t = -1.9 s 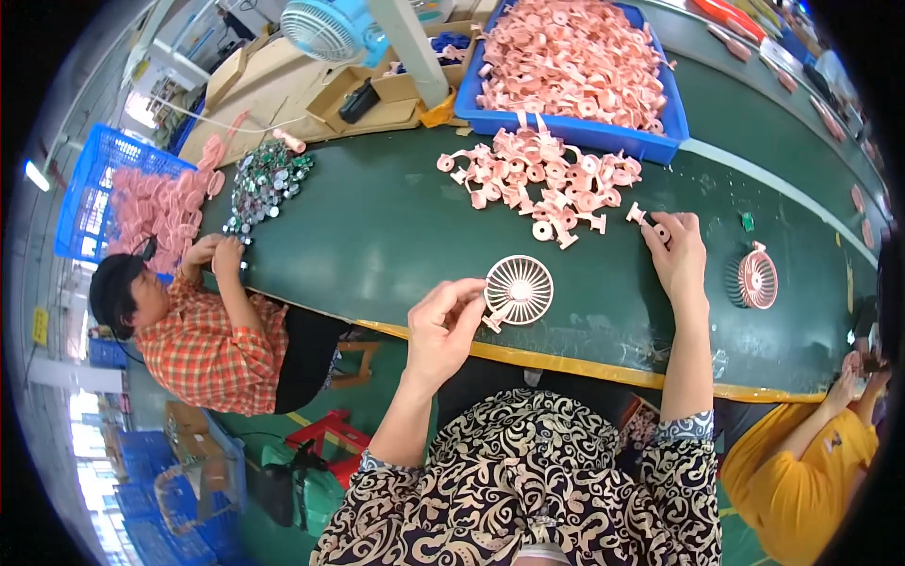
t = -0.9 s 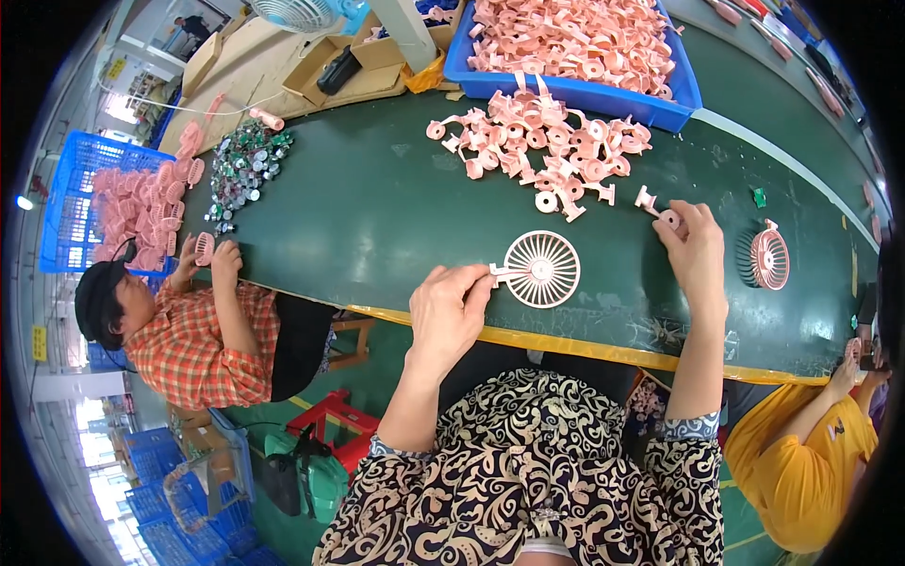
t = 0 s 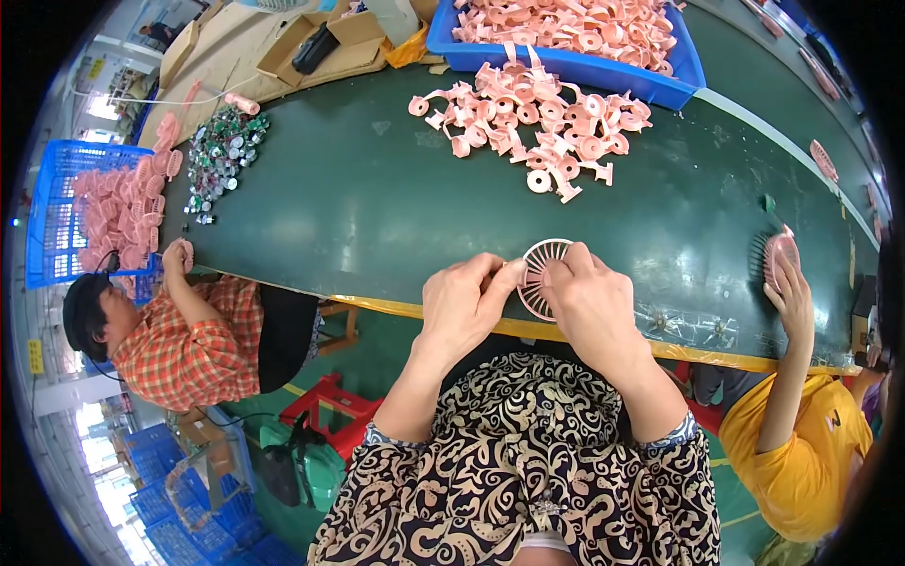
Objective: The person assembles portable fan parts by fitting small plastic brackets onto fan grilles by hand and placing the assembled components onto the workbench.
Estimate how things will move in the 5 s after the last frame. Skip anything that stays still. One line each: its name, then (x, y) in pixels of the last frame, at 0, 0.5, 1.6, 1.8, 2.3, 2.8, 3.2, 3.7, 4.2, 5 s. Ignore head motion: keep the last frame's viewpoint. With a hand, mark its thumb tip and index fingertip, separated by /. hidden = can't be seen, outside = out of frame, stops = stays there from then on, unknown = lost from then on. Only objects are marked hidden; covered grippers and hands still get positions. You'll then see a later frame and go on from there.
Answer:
pink round fan grille: (549, 277) (554, 287) (784, 281) (784, 281) (784, 281) (784, 281) (784, 281) (784, 281) hidden hidden
pink round fan grille: hidden hidden hidden (163, 278) (163, 278) (163, 278) (202, 251) (370, 266) (501, 264) (529, 260)
small pink plastic bracket: hidden hidden hidden (596, 162) (615, 196) (622, 226) (642, 214) (642, 215) (638, 222) (637, 223)
left hand: (514, 271)/(503, 269) (525, 261)/(500, 233) (509, 254)/(508, 240) (507, 252)/(505, 238) (505, 254)/(504, 237) (280, 218)/(272, 208) (254, 219)/(250, 221) (462, 287)/(444, 231) (470, 291)/(466, 259) (461, 263)/(457, 249)
right hand: (550, 285)/(559, 279) (539, 296)/(549, 270) (605, 172)/(607, 165) (605, 170)/(609, 161) (616, 202)/(617, 199) (632, 218)/(627, 195) (640, 219)/(647, 205) (643, 230)/(651, 209) (641, 238)/(650, 213) (640, 239)/(651, 217)

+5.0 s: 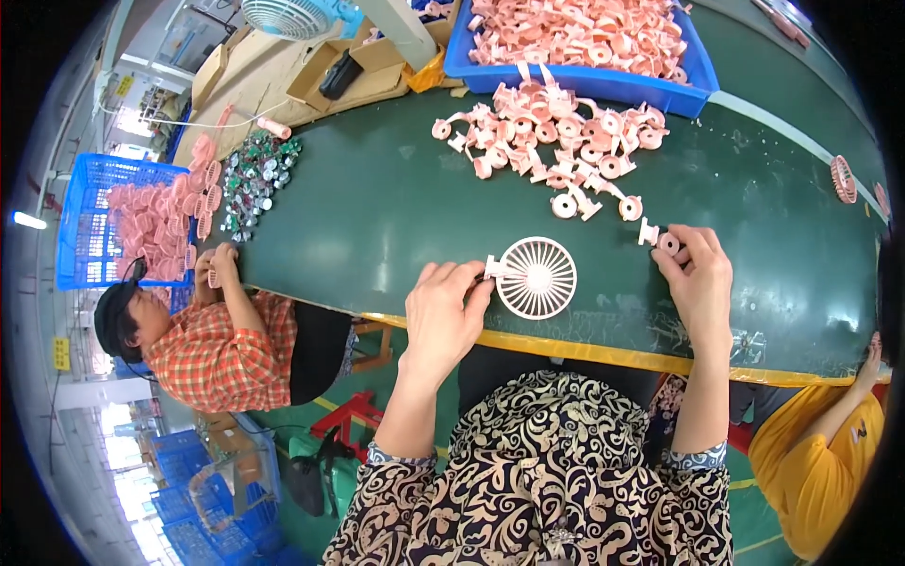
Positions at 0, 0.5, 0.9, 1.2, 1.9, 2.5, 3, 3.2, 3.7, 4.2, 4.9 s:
pink round fan grille: (536, 277) (576, 305) (582, 305) (581, 307) (580, 305) (581, 304) (582, 302) (606, 300) (794, 264) stops
pink round fan grille: hidden hidden hidden hidden hidden (260, 251) (260, 251) (260, 251) (282, 235) (274, 237) (419, 255)
small pink plastic bracket: (659, 238) (627, 261) (569, 296) (565, 304) (569, 300) (568, 300) (574, 299) (590, 296) (788, 244) stops
left hand: (485, 283)/(482, 269) (519, 300)/(521, 291) (528, 305)/(526, 302) (527, 301)/(528, 296) (552, 292)/(533, 256) (563, 301)/(533, 257) (557, 295)/(538, 266) (558, 287)/(546, 258) (295, 226)/(283, 221) (276, 248)/(270, 247) (541, 301)/(552, 268)
right hand: (663, 254)/(673, 230) (631, 280)/(645, 256) (581, 306)/(591, 286) (580, 317)/(585, 300) (580, 313)/(588, 304) (582, 310)/(588, 303) (570, 326)/(579, 296) (591, 347)/(602, 300) (719, 281)/(736, 270) (684, 307)/(695, 300) (767, 275)/(792, 262)

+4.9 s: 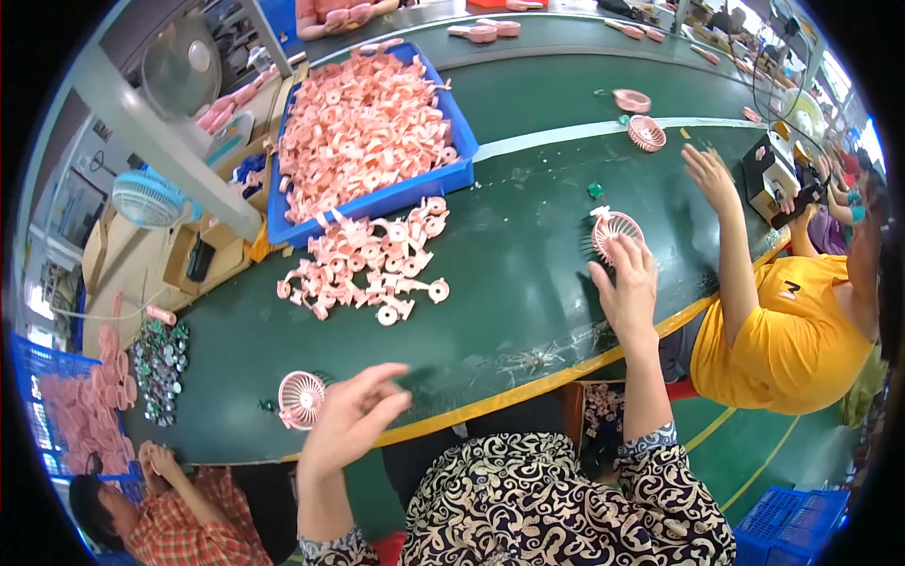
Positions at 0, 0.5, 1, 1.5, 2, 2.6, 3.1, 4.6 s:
pink round fan grille: (618, 238) (613, 243) (612, 242) (616, 239) (644, 232) (701, 237) (701, 237) hidden
pink round fan grille: (301, 399) (301, 399) (301, 399) (301, 399) (301, 399) (305, 399) (373, 383) (426, 390)
small pink plastic bracket: (607, 222) (590, 230) (586, 240) (584, 232) (620, 219) hidden hidden hidden
small pink plastic bracket: hidden hidden hidden hidden hidden (432, 287) (429, 279) (413, 387)
left hand: (398, 396)/(397, 367) (601, 230)/(579, 199) (583, 234)/(578, 231) (587, 202)/(577, 212) (515, 278)/(509, 253) (305, 422)/(297, 409) (415, 422)/(402, 395) (393, 405)/(389, 402)
right hand: (598, 264)/(616, 238) (582, 282)/(602, 250) (581, 292)/(600, 253) (578, 286)/(598, 251) (618, 265)/(629, 241) (507, 307)/(509, 291) (444, 291)/(444, 271) (434, 388)/(432, 370)

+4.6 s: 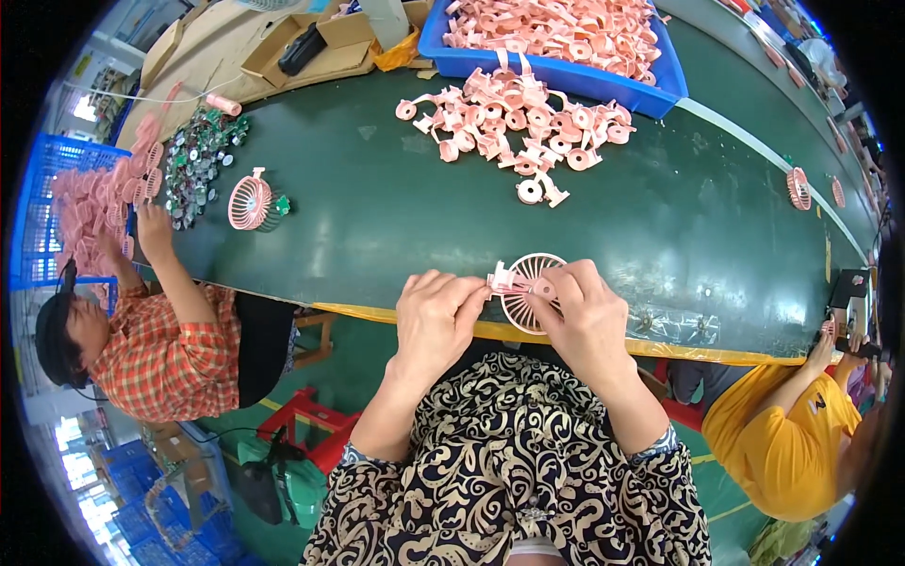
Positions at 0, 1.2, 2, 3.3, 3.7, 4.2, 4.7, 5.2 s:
pink round fan grille: (536, 293) (531, 291) (736, 250) hidden hidden hidden hidden hidden
pink round fan grille: (250, 202) (250, 202) (266, 208) (513, 274) (525, 282) (506, 281) (528, 280) (528, 283)
small pink plastic bracket: (549, 188) (549, 188) (549, 188) (585, 253) (505, 280) stops
left hand: (482, 291)/(479, 286) (504, 280)/(484, 247) (301, 214)/(290, 221) (454, 274)/(450, 266) (469, 279)/(470, 277) (464, 272)/(446, 242) (499, 264)/(483, 239) (478, 253)/(465, 225)
right hand: (536, 294)/(549, 275) (523, 304)/(529, 289) (568, 192)/(581, 177) (597, 271)/(612, 249) (520, 293)/(529, 273) (496, 305)/(499, 288) (516, 293)/(525, 282) (522, 310)/(531, 279)

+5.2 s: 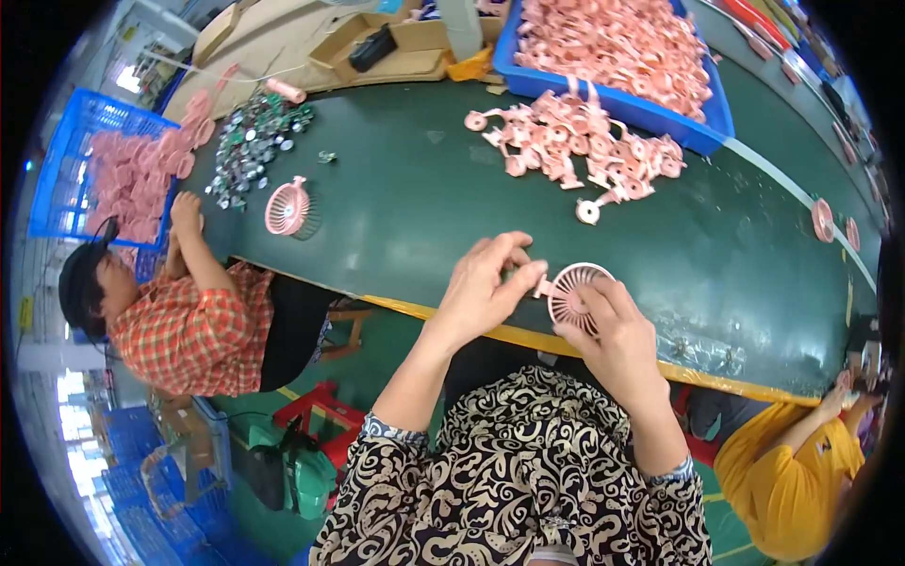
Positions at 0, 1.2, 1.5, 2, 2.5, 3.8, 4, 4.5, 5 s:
pink round fan grille: (581, 299) (752, 290) (752, 290) (752, 290) hidden hidden hidden hidden hidden
pink round fan grille: (287, 208) (530, 274) (556, 286) (561, 287) (592, 301) (591, 297) (606, 298) (789, 346) (789, 346)
pink round fan grille: hidden hidden hidden hidden hidden (315, 186) (315, 186) (315, 186) (369, 209)
small pink plastic bracket: (595, 207) (647, 260) (656, 274) (663, 279) (597, 287) (577, 293) (584, 287) hidden hidden
left hand: (535, 266)/(524, 239) (515, 324)/(521, 303) (502, 274)/(515, 253) (506, 275)/(500, 269) (534, 294)/(531, 291) (558, 284)/(536, 248) (547, 276)/(540, 247) (301, 193)/(268, 186) (385, 241)/(379, 225)
right hand: (569, 325)/(582, 296) (624, 277)/(630, 269) (644, 299)/(648, 294) (656, 299)/(667, 285) (604, 300)/(617, 281) (571, 313)/(582, 294) (585, 339)/(602, 300) (711, 284)/(727, 274) (641, 166)/(652, 153)

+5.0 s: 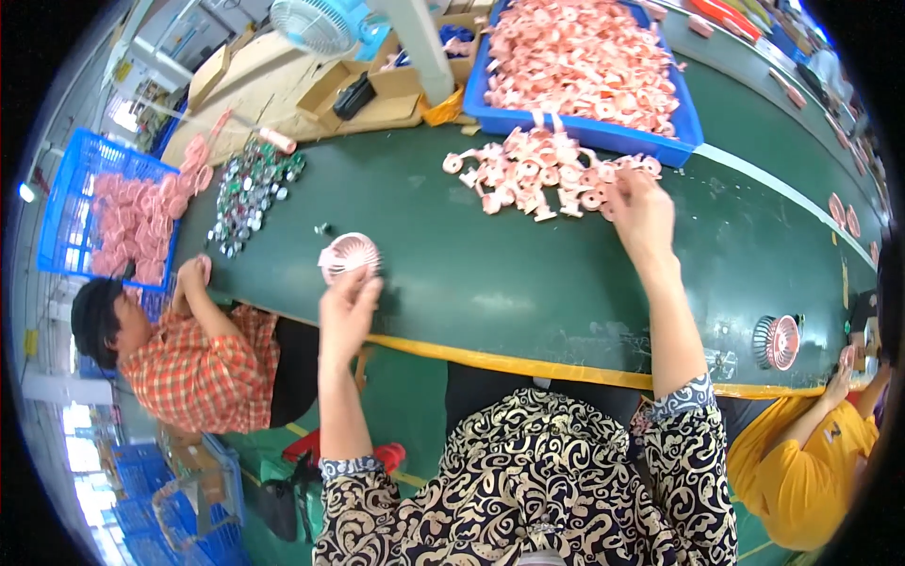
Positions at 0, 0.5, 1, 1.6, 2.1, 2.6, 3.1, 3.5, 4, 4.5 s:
pink round fan grille: (351, 260) (503, 306) (512, 308) (520, 311) (533, 331) (550, 340) (549, 338) (553, 340) (743, 319) (744, 325)
pink round fan grille: hidden hidden hidden (281, 246) (281, 246) (281, 246) (281, 246) (281, 246) (284, 244) (481, 308)
small pink plastic bracket: hidden (652, 236) (660, 250) (647, 298) (646, 298) (534, 341) (536, 339) (539, 337) hidden hidden
left hand: (375, 283)/(369, 268) (526, 366)/(523, 305) (470, 319)/(464, 297) (465, 318)/(467, 308) (478, 328)/(480, 325) (496, 337)/(496, 335) (515, 329)/(502, 315) (514, 312)/(501, 289) (309, 236)/(295, 240) (486, 347)/(468, 331)
right hand: (611, 185)/(620, 171) (642, 224)/(652, 206) (646, 258)/(665, 229) (642, 323)/(653, 294) (657, 305)/(658, 289) (549, 350)/(559, 330) (548, 349)/(552, 339) (554, 375)/(564, 337) (713, 331)/(728, 316) (626, 266)/(643, 249)

